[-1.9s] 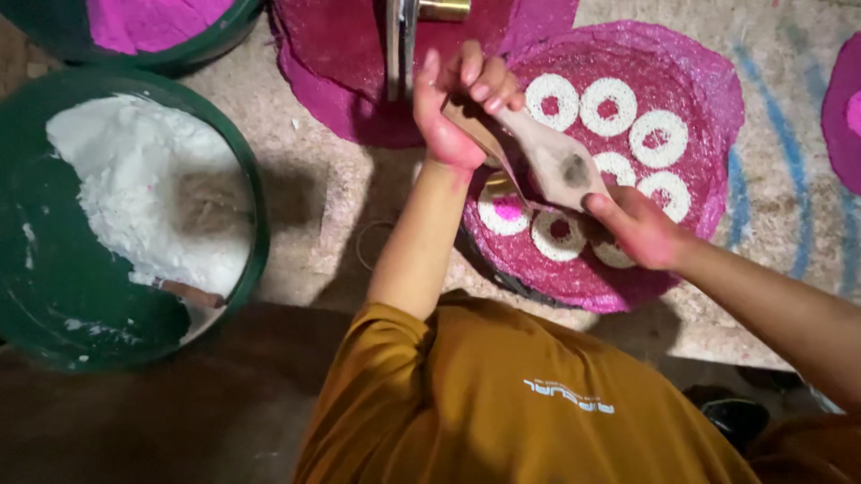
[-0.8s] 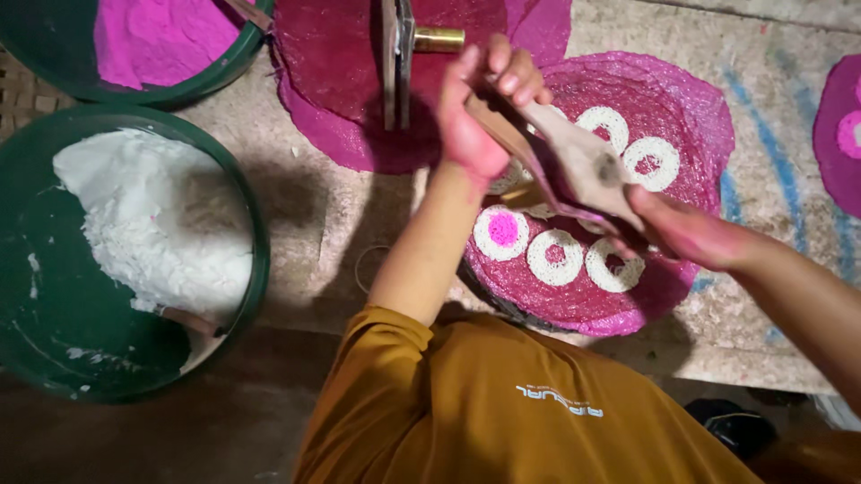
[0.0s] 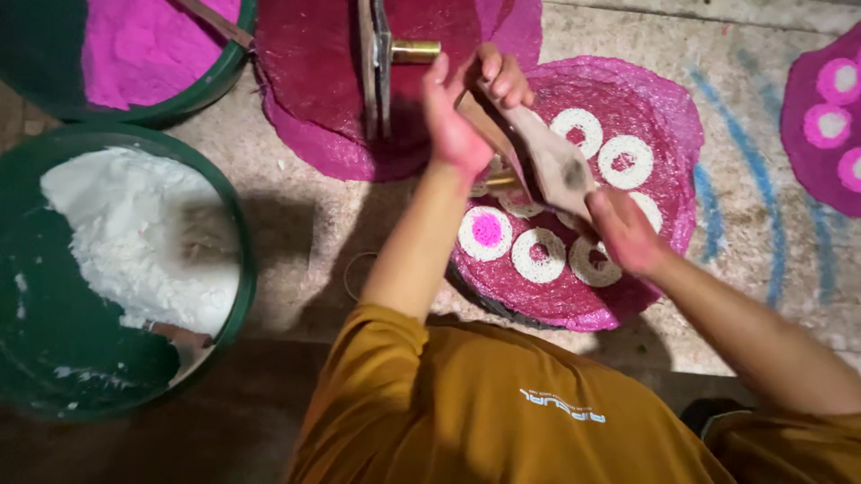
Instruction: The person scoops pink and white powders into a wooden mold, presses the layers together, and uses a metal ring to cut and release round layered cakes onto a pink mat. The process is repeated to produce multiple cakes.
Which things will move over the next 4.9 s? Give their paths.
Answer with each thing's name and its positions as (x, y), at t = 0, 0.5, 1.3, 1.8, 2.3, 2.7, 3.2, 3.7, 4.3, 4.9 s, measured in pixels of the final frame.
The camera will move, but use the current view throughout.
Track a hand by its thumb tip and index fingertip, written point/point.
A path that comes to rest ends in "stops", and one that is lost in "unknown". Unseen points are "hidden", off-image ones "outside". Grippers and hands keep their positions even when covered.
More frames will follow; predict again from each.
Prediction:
wooden dough press with brass nozzle: (545, 168) (718, 186) (539, 197) (514, 187) (566, 233) (574, 231) (613, 206) (624, 189) (661, 164) (524, 367)
round dark red mesh mat with white and pink cakes: (565, 195) (564, 201) (550, 174) stops
round tray stacked with pink mesh mats: (572, 194) (574, 197) (560, 174) stops
left hand: (441, 54)/(482, 81) (482, 290)/(441, 245) (440, 103)/(463, 123) (428, 105)/(439, 129) (487, 143)/(493, 167) (499, 143)/(500, 168) (542, 103)/(545, 129) (557, 95)/(556, 123) (543, 162)/(550, 162) (560, 426)/(593, 427)
right hand: (597, 190)/(585, 224) (775, 260)/(663, 257) (590, 205)/(591, 250) (553, 202)/(562, 225) (617, 251)/(621, 285) (612, 253)/(611, 266) (663, 225)/(661, 258) (658, 214)/(657, 220) (697, 210)/(668, 236) (612, 401)/(606, 349)

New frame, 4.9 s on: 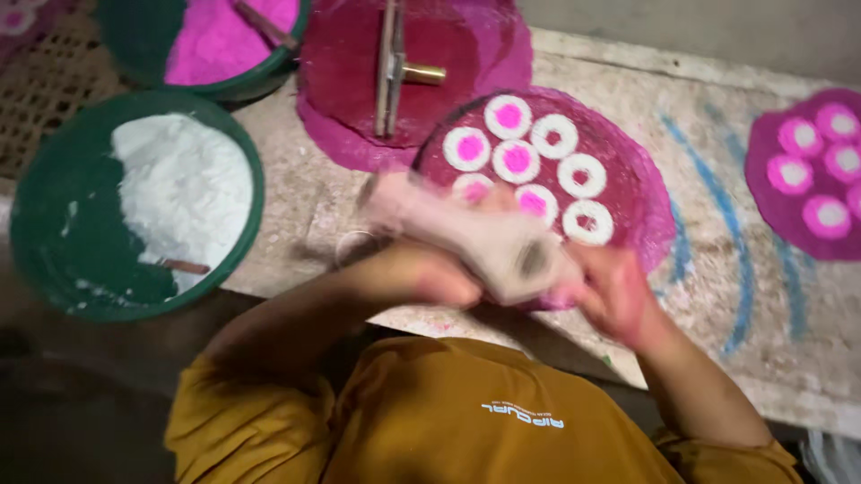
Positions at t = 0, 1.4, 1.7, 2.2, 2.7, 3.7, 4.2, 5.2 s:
wooden dough press with brass nozzle: (495, 249) outside (29, 38) (94, 44) (60, 36) (59, 109) (74, 112) (144, 152)
wooden-handled spatula coated in pink dough: (262, 24) outside (253, 24) (213, 65) (264, 76) (229, 156) (276, 177) (323, 145)
left hand: (515, 267)/(526, 214) outside/(36, 167) (69, 59)/(77, 54) (124, 59)/(122, 54) (99, 49)/(98, 43) (83, 129)/(10, 91) (97, 132)/outside (179, 182)/(127, 117)
right hand: (566, 296)/(568, 276) outside (224, 22)/outside (187, 60)/(156, 37) (204, 60)/(192, 57) (147, 171)/(112, 133) (219, 200)/(202, 167) (180, 169)/(174, 157)

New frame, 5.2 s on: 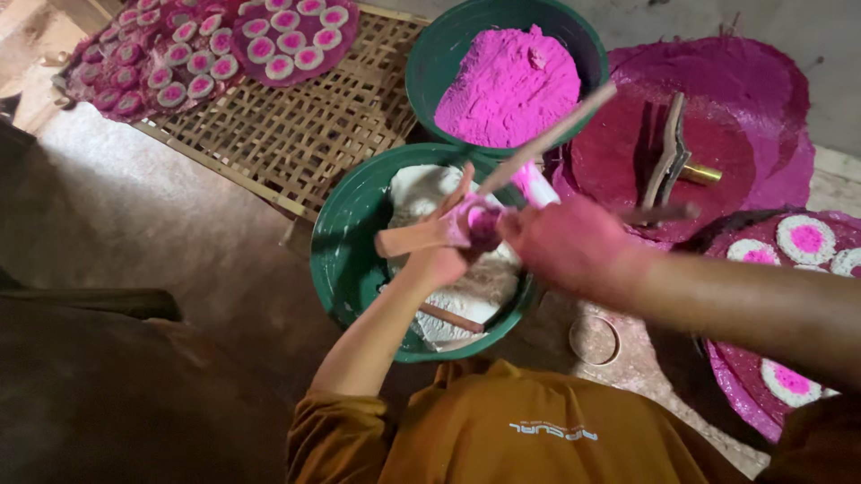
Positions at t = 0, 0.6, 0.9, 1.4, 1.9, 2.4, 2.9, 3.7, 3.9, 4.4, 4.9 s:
wooden dough press with brass nozzle: (484, 208) (433, 178) (444, 175) (482, 223) (434, 198) (594, 318) (822, 463) outside outside outside (860, 346)
wooden-handled spatula coated in pink dough: (579, 219) (510, 245) (512, 245) (601, 247) (563, 172) (521, 92) stops
round dark red mesh mat with white and pink cakes: (800, 302) (800, 302) (800, 302) (800, 302) (800, 302) (800, 302) (800, 302) (847, 339) stops
round tray stacked with pink mesh mats: (794, 316) (794, 316) (794, 316) (794, 316) (794, 316) (794, 316) (794, 316) (828, 343) stops
left hand: (502, 242)/(484, 176) (443, 201)/(412, 161) (451, 201)/(424, 158) (481, 251)/(476, 205) (441, 238)/(447, 224) (593, 339)/(606, 317) (794, 476)/(805, 455) (702, 323)/(699, 286) (726, 265)/(724, 240) (805, 252)/(852, 252) (757, 244)/(781, 253)
right hand: (543, 242)/(529, 227) (514, 264)/(491, 224) (524, 257)/(504, 222) (542, 265)/(524, 243) unknown

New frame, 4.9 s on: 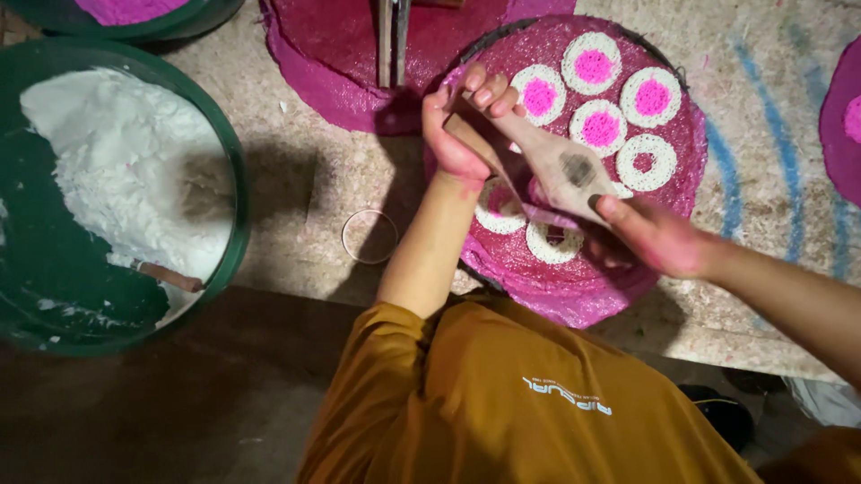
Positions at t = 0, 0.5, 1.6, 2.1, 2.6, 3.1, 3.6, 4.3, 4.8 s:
wooden dough press with brass nozzle: (554, 177) (617, 217) (661, 197) (678, 177) (696, 141) (693, 136) (702, 126) (721, 142) (721, 142)
left hand: (441, 86)/(467, 91) (514, 122)/(541, 118) (604, 78)/(623, 94) (652, 44)/(667, 59) (661, 11)/(676, 28) outside (445, 205)/(444, 184) (452, 165)/(444, 129) (479, 158)/(494, 120)
right hand: (604, 200)/(595, 248) (687, 235)/(645, 271) (724, 229)/(696, 269) (748, 208)/(699, 241) (766, 159)/(737, 207) (765, 182)/(712, 195) (702, 180)/(738, 182) (681, 146)/(687, 140) (695, 137)/(704, 134)

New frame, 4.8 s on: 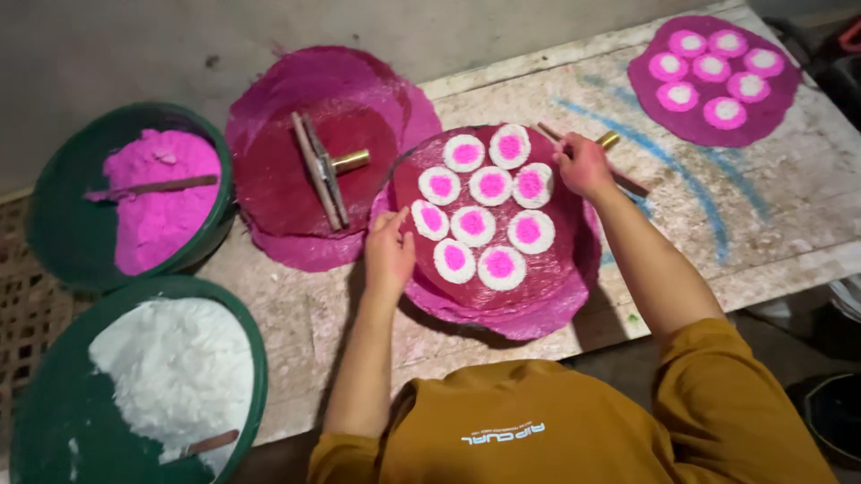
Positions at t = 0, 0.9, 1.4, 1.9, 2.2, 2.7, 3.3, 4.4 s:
wooden dough press with brass nozzle: (595, 156) (595, 156) (595, 156) (594, 149) (638, 113) (579, 140) (451, 211) (459, 223)
thin metal ring: (375, 338) (375, 338) (375, 338) (375, 338) (390, 333) (456, 239) (415, 229) (415, 229)
round dark red mesh mat with white and pink cakes: (484, 211) (828, 135) outside (711, 159) stops
left hand: (412, 233)/(409, 205) (727, 115)/(741, 93) (632, 142)/(632, 115) (378, 347)/(356, 338) (372, 332)/(365, 335) (440, 231)/(424, 223) (326, 223)/(362, 216) (345, 228)/(376, 230)
right hand: (555, 156)/(559, 152) outside (803, 139)/(808, 127) (618, 193)/(641, 152) (642, 168)/(654, 155) (603, 188)/(581, 190) (485, 192)/(524, 216) (482, 207)/(508, 220)

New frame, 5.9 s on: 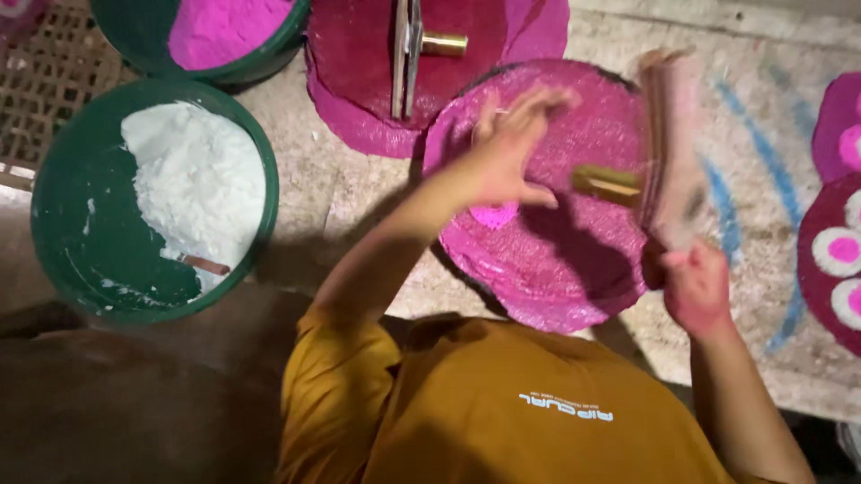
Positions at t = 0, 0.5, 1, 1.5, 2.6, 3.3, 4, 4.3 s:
wooden dough press with brass nozzle: (666, 175) (563, 398) (293, 321) outside outside outside (81, 80) (125, 111)
wooden-handled spatula coated in pink dough: outside outside outside outside outside outside (286, 70) (294, 111)
left hand: (551, 208)/(564, 95) (516, 435)/(552, 364) (243, 377)/(291, 333) outside outside/(85, 6) outside (116, 108)/(99, 79) (134, 128)/(109, 89)
right hand: (669, 246)/(660, 259) (639, 427)/(610, 343) (449, 226)/(440, 205) outside outside outside (183, 59)/(166, 46) (110, 113)/(75, 96)

